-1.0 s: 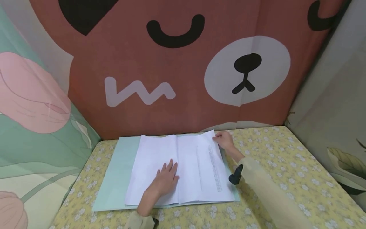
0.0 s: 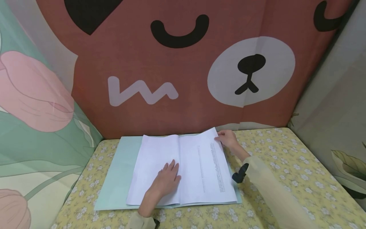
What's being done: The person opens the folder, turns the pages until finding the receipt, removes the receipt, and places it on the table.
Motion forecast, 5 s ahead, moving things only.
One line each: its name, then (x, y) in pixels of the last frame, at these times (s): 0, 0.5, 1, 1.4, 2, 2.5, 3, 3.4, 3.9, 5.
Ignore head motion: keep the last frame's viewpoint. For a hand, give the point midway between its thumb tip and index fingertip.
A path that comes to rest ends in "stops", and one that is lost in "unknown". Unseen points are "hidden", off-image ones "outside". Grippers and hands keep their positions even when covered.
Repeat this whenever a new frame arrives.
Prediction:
white printed page: (204, 167) (204, 167) (204, 165) (201, 165) (191, 163) (176, 166) (173, 168) (171, 168) (164, 166) (160, 169)
left hand: (180, 171) (181, 168) (184, 164) (182, 158) (177, 152) (171, 152) (170, 154) (166, 158) (153, 160) (141, 162)
right hand: (217, 137) (215, 136) (210, 134) (206, 131) (195, 129) (182, 129) (174, 133) (170, 133) (182, 133) (214, 141)

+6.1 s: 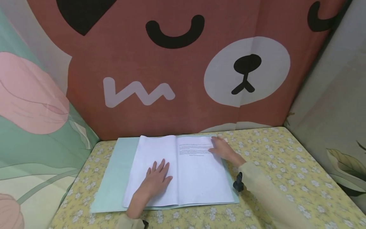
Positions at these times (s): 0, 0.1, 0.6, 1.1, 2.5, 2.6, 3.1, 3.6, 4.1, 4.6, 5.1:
white printed page: (201, 169) (201, 169) (202, 169) (201, 169) (201, 167) (201, 167) (201, 166) (198, 165) (194, 164) (187, 163) (171, 166)
right hand: (212, 143) (212, 143) (210, 144) (210, 144) (214, 134) (214, 133) (209, 133) (203, 130) (199, 127) (189, 127) (177, 127)

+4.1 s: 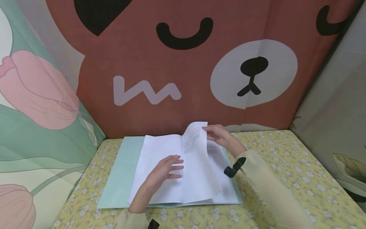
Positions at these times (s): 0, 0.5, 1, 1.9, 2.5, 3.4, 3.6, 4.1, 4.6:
white printed page: (199, 163) (192, 163) (176, 165) (165, 164) (162, 167) stops
left hand: (181, 158) (174, 151) (169, 150) (154, 158) (144, 161) (163, 167) (177, 168) (180, 172) unknown
right hand: (204, 128) (194, 127) (182, 127) (186, 125) (208, 130) (218, 142) stops

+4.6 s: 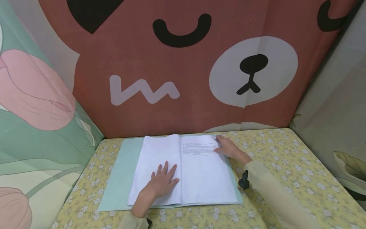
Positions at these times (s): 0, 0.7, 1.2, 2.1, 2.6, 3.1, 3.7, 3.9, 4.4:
white printed page: (206, 168) (206, 168) (206, 167) (206, 165) (205, 164) (200, 163) (189, 161) (186, 161) (167, 165)
right hand: (217, 142) (215, 142) (221, 137) (217, 135) (212, 132) (205, 128) (193, 127) (188, 126) (173, 126)

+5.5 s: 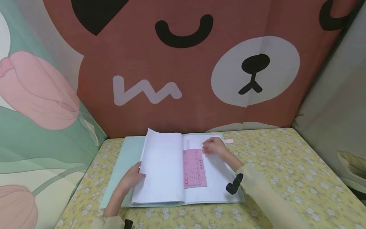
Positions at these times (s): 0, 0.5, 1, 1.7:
left hand: (144, 168) (158, 166) (178, 171) unknown
right hand: (205, 145) (204, 149) (204, 145) (196, 153)

